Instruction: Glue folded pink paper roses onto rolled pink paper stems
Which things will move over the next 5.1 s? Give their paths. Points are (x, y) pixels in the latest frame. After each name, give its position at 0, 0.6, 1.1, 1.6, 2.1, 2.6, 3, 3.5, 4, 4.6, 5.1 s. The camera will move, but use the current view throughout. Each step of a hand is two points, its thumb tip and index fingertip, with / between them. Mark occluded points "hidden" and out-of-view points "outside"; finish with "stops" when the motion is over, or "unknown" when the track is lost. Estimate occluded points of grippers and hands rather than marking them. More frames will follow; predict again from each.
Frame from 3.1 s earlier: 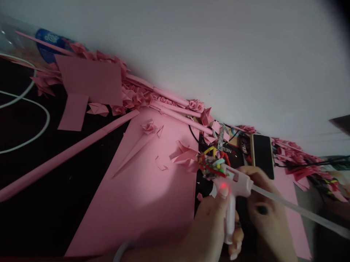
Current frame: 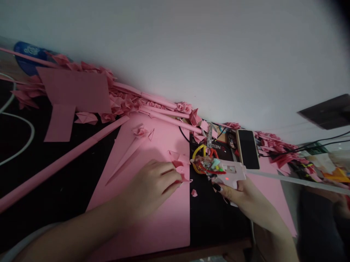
decorated pink glue gun with glue stick: (227, 175) (230, 183) (222, 180) (224, 180) (223, 181) (225, 182) (222, 183) (220, 186) (233, 176) (233, 166) (230, 165)
folded pink paper petal piece: (180, 166) (180, 166) (181, 165) (181, 165) (180, 165) (181, 165) (181, 165) (179, 165) (181, 169) (168, 164) (166, 167)
left hand: (180, 180)/(181, 184) (180, 178)/(180, 184) (179, 180)/(178, 187) (179, 180)/(179, 186) (178, 180)/(179, 185) (179, 179)/(180, 184) (178, 180)/(179, 185) (178, 180)/(180, 185) (181, 182)/(183, 181) (191, 195)/(194, 204) (158, 158)/(160, 160)
right hand: (217, 182)/(213, 177) (217, 189)/(213, 181) (211, 186)/(208, 184) (210, 186)/(210, 182) (212, 191)/(210, 181) (210, 191)/(205, 179) (209, 189)/(204, 180) (213, 195)/(207, 185) (225, 185)/(216, 191) (226, 176)/(212, 171) (227, 175)/(215, 161)

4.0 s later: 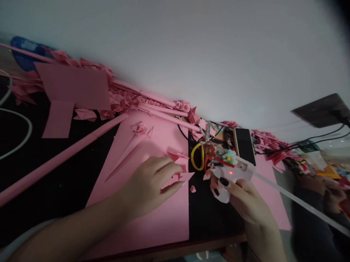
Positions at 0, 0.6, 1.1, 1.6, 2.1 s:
decorated pink glue gun with glue stick: (230, 170) (230, 161) (227, 160) (226, 159) (220, 158)
folded pink paper petal piece: (179, 164) (167, 160) (167, 164) (165, 164) (179, 142)
left hand: (180, 177)/(182, 176) (190, 188)/(193, 198) (158, 153)/(159, 155) (158, 166)/(153, 179) (175, 148)/(172, 154)
right hand: (222, 179)/(214, 186) (224, 170)/(210, 166) (225, 169)/(212, 157) (223, 168)/(213, 158) (218, 168)/(212, 158)

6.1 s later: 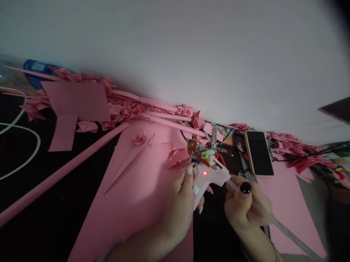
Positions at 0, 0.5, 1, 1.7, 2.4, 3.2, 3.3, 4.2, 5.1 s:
left hand: (189, 165)/(206, 182) (189, 167)/(206, 184) (190, 168)/(204, 186) (190, 169)/(205, 191) (190, 169)/(205, 194) (187, 169)/(201, 192) (188, 169)/(202, 191) (197, 168)/(214, 187) (196, 170)/(209, 199)

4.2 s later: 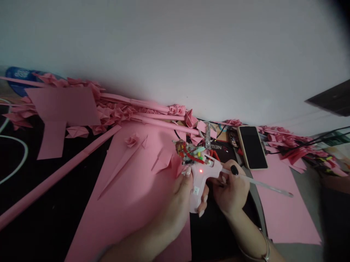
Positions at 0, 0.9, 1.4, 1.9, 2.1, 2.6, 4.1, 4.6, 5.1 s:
decorated pink glue gun with glue stick: (201, 169) (200, 171) (201, 167) (198, 160) (201, 162) (205, 161) (204, 164) (198, 166) (200, 167)
left hand: (189, 166)/(208, 184) (189, 168)/(203, 195) (193, 165)/(210, 184) (194, 165)/(204, 172) (195, 168)/(202, 169) (198, 169)/(202, 184) (209, 183)/(209, 173) (202, 180)/(200, 169) (199, 180)/(197, 176)

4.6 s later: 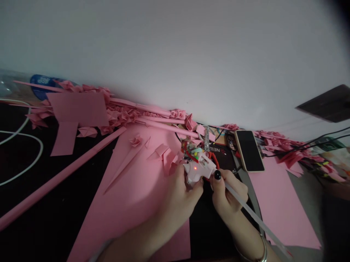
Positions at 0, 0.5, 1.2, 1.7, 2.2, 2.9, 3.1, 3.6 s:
left hand: (201, 179)/(199, 169) (198, 179)/(197, 175) (196, 179)/(195, 179) (197, 180)/(195, 182) (198, 180)/(195, 183) (198, 181)/(198, 179) (198, 181)/(198, 178) (197, 182)/(197, 182)
right hand: (216, 174)/(212, 181) (221, 175)/(215, 180) (214, 171)/(212, 180) (215, 172)/(214, 184) (215, 171)/(214, 183) (217, 171)/(215, 184) (219, 173)/(218, 183) (221, 180)/(220, 190)

